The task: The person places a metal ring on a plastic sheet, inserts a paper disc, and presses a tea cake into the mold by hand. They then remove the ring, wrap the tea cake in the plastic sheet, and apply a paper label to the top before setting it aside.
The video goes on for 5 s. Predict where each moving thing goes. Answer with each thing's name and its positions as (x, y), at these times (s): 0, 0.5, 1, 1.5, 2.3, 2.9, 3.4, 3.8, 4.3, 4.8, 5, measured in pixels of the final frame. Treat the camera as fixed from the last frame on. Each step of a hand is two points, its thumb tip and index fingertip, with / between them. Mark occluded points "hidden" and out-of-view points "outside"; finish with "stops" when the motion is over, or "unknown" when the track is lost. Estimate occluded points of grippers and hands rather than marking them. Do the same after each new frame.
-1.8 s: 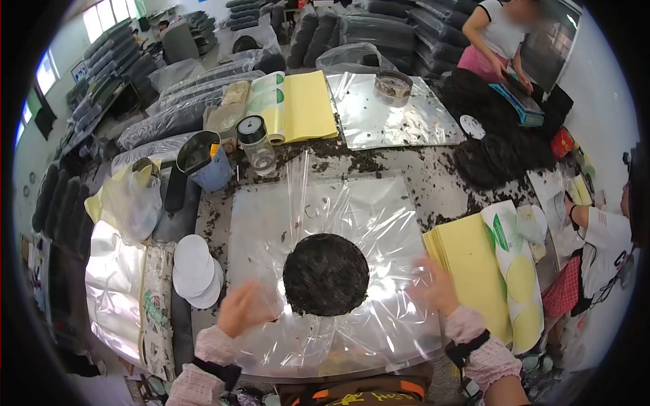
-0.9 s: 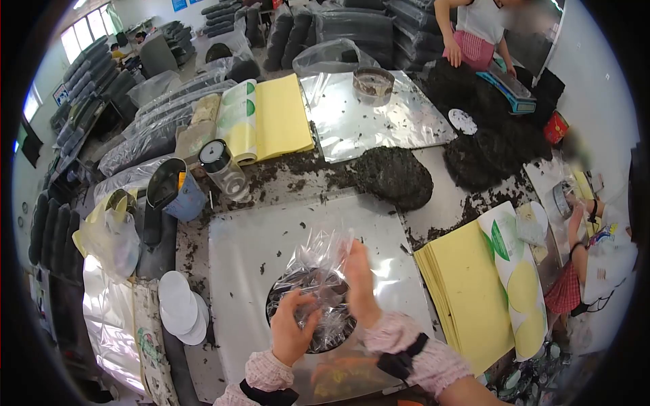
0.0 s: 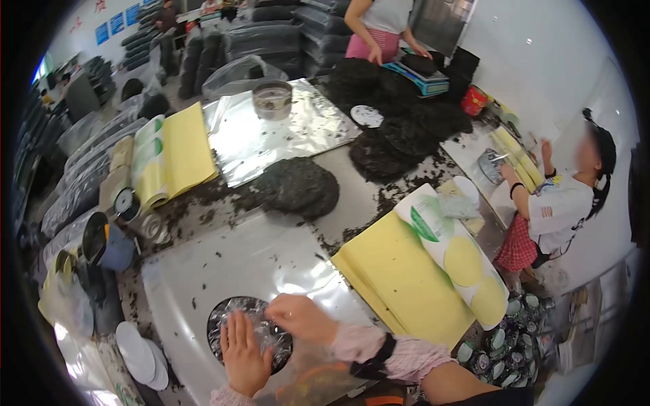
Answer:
dark round tea cake: (250, 333) (251, 335) (242, 339) (237, 338) (243, 346) hidden hidden hidden hidden hidden hidden
clear plastic sheet: (250, 327) (255, 329) (242, 340) (236, 336) (240, 345) hidden hidden hidden hidden hidden hidden
round green label: hidden (430, 218) (241, 339) (237, 336) (235, 342) hidden hidden hidden hidden hidden hidden
metal ring mold: (250, 336) (250, 336) (250, 336) (250, 336) (258, 341) (271, 374) (268, 367) (257, 372) outside (253, 378) (260, 388)
clear plastic sheet: hidden hidden hidden hidden hidden (200, 346) (204, 342) (227, 336) (239, 332) (234, 339) (244, 332)
left hand: (271, 349)/(246, 318) (272, 352)/(246, 321) (278, 359)/(267, 335) (218, 350)/(208, 321) (230, 360)/(221, 349) (234, 382)/(230, 377) outside outside outside outside outside
right hand: (290, 306)/(286, 300) (441, 218)/(441, 218) (274, 373)/(257, 330) (237, 367)/(213, 333) (243, 367)/(220, 338) (264, 382)/(255, 370) (309, 390)/(287, 370) (299, 394)/(299, 383) outside/(301, 404) (290, 402)/(293, 388) outside/(304, 397)

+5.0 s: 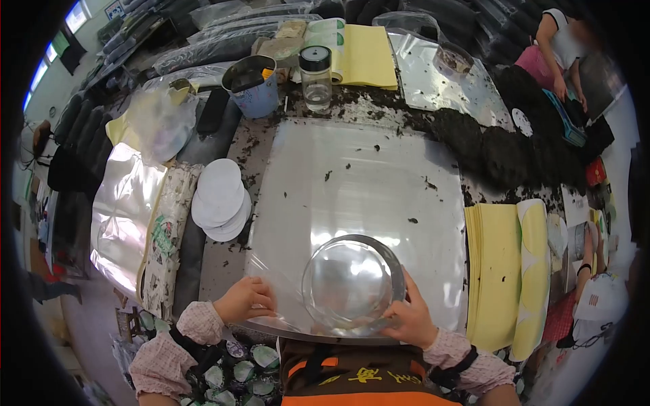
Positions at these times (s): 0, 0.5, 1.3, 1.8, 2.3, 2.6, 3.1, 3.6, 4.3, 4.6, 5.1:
metal ring mold: (353, 285) (370, 226) (367, 228) (367, 228) hidden hidden hidden hidden hidden hidden hidden
white paper disc: hidden (221, 188) (223, 190) (389, 216) hidden hidden hidden hidden hidden hidden hidden
dark round tea cake: (457, 135) (457, 135) (457, 135) (464, 140) (373, 224) (365, 228) (357, 227) (357, 231) hidden hidden hidden
dark round tea cake: hidden (506, 157) (506, 157) (506, 157) (506, 157) (506, 157) (506, 157) (509, 156) (379, 224) (369, 226) (372, 224)
left hand: (271, 320)/(272, 310) (279, 315)/(281, 309) (230, 210)/(224, 205) (372, 257)/(376, 250) (365, 266)/(364, 184) (353, 261)/(363, 189) (359, 259)/(367, 199) (373, 235)/(382, 203) (347, 218)/(351, 193) (377, 234)/(399, 209) (361, 231)/(382, 199)
right hand: (375, 329)/(386, 315) (379, 287)/(389, 256) (494, 163)/(504, 144) (493, 190)/(495, 158) (384, 256)/(397, 186) (376, 249)/(385, 190) (381, 240)/(392, 198) (507, 175)/(512, 158) (356, 256)/(358, 204) (351, 256)/(361, 207) (370, 245)/(370, 216)

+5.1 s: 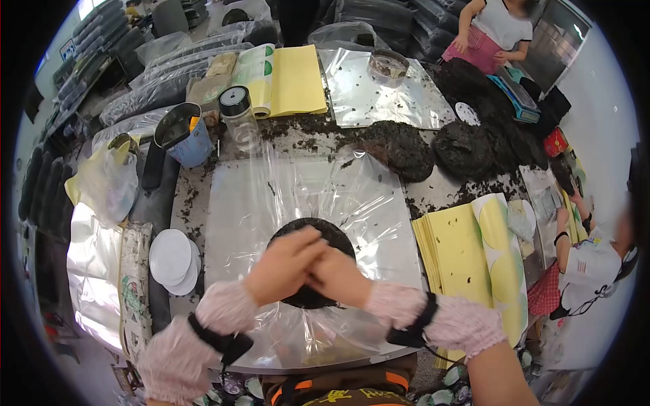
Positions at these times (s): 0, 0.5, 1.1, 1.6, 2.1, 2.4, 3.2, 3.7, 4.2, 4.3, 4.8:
clear plastic sheet: (310, 259) (313, 262) (300, 250) (307, 265) (298, 261) (303, 257) (300, 255) (308, 255) (306, 261) (307, 260) (314, 262)
dark round tea cake: (311, 262) (311, 262) (317, 255) (316, 247) (316, 259) (317, 262) (319, 262) (313, 259) (307, 254) stops
yellow label backing sheet: (502, 266) (502, 266) (502, 266) (502, 266) (502, 266) (481, 262) hidden hidden hidden hidden hidden
round green label: hidden hidden hidden hidden hidden (526, 310) (525, 313) (411, 244) (312, 249) (309, 249) (300, 242)
left hand: (298, 272)/(311, 240) (228, 279)/(221, 266) (309, 268)/(293, 236) (306, 254)/(279, 228) (335, 276)/(323, 239) (336, 276)/(329, 237) (337, 278)/(329, 239) (338, 276)/(319, 235) (335, 286)/(333, 254) (332, 285)/(329, 253) (331, 277)/(330, 240)
right hand: (310, 283)/(306, 255) (407, 272)/(407, 238) (324, 271)/(315, 251) (308, 278)/(304, 257) (436, 241)/(445, 232) (479, 266)/(491, 272) (512, 328)/(517, 324) (405, 265)/(420, 229) (321, 278)/(324, 222) (332, 248)/(320, 213) (291, 283)/(277, 245)

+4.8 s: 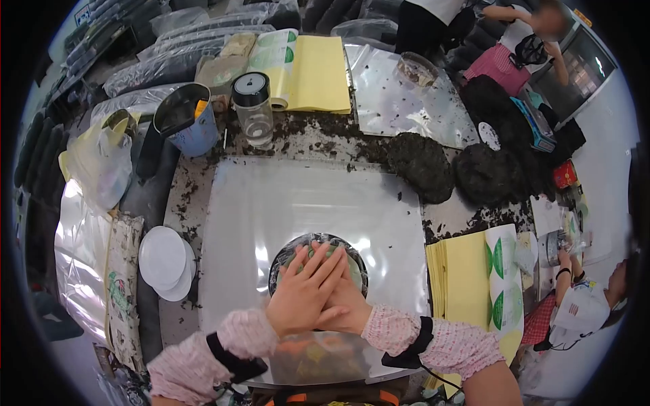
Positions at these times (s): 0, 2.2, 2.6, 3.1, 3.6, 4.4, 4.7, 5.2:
metal ring mold: hidden (304, 329) (313, 367) outside (327, 278) (327, 278) hidden hidden
clear plastic sheet: hidden (335, 284) (313, 282) (316, 278) (322, 272) stops
white paper disc: hidden (157, 272) (157, 272) (157, 272) (161, 262) (337, 277) hidden hidden
dark round tea cake: (419, 166) (419, 166) (419, 166) (419, 166) (419, 166) (423, 157) (332, 279) (325, 273)
left hand: (344, 307)/(347, 268) (239, 380)/(237, 376) (237, 381)/(236, 376) (223, 359)/(223, 355) (185, 302)/(183, 296) (326, 317)/(333, 304) (320, 314)/(302, 263) (310, 305)/(312, 239)
right hand: (297, 307)/(286, 266) (329, 366)/(341, 354) (347, 395)/(356, 383) outside/(294, 399) (369, 401)/(363, 388) (434, 201)/(436, 173) (347, 334)/(341, 304) (339, 296)/(341, 238)

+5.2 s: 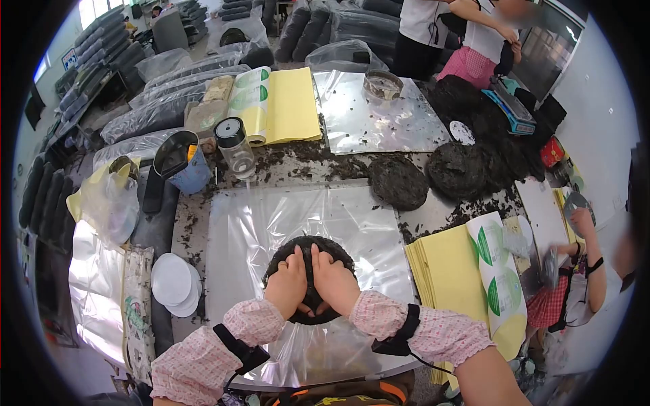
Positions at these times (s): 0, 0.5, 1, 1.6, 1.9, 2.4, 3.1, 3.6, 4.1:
clear plastic sheet: (310, 282) (310, 282) (310, 282) (310, 282) (310, 282) (310, 282) (310, 282) (316, 265) (319, 273)
dark round tea cake: (310, 279) (311, 283) (317, 279) (312, 292) hidden hidden hidden hidden hidden
dark round tea cake: (398, 182) (398, 182) (398, 182) (333, 234) (317, 275) (318, 279) (317, 284) stops
left hand: (301, 309)/(294, 250) (309, 308)/(303, 265) (327, 306)/(331, 271) (266, 253)/(272, 228) (288, 276)/(288, 252) (323, 287)/(341, 260) (221, 280)/(219, 272) (314, 301)/(307, 282) (324, 292)/(315, 275)
right hand: (326, 299)/(318, 246) (318, 291)/(317, 253) (292, 208)/(304, 190) (356, 284)/(345, 265) (310, 316)/(307, 267) (305, 308)/(304, 268) (442, 262)/(439, 251) (327, 308)/(346, 256) (336, 255)/(339, 229)

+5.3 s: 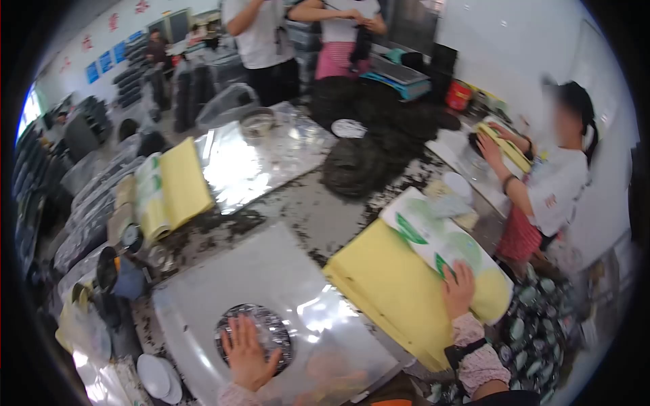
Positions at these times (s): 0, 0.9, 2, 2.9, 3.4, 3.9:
metal ring mold: hidden hidden hidden (282, 367) (267, 374) (277, 378)
clear plastic sheet: (255, 337) (254, 338) (263, 333) (242, 391) hidden hidden
dark round tea cake: (254, 340) (247, 343) (249, 341) (233, 404) hidden hidden
round green label: (459, 262) (225, 355) (215, 351) outside hidden hidden
clear plastic sheet: hidden hidden hidden (213, 355) (213, 355) (243, 337)
left hand: (279, 352)/(246, 322) (276, 354)/(263, 329) (271, 346)/(255, 318) (307, 357)/(296, 349) (248, 368)/(244, 363) outside
right hand: (443, 278)/(441, 268) (277, 371)/(253, 333) (249, 358)/(226, 336) (243, 395)/(211, 371) (290, 380)/(265, 365) (315, 397)/(298, 377)

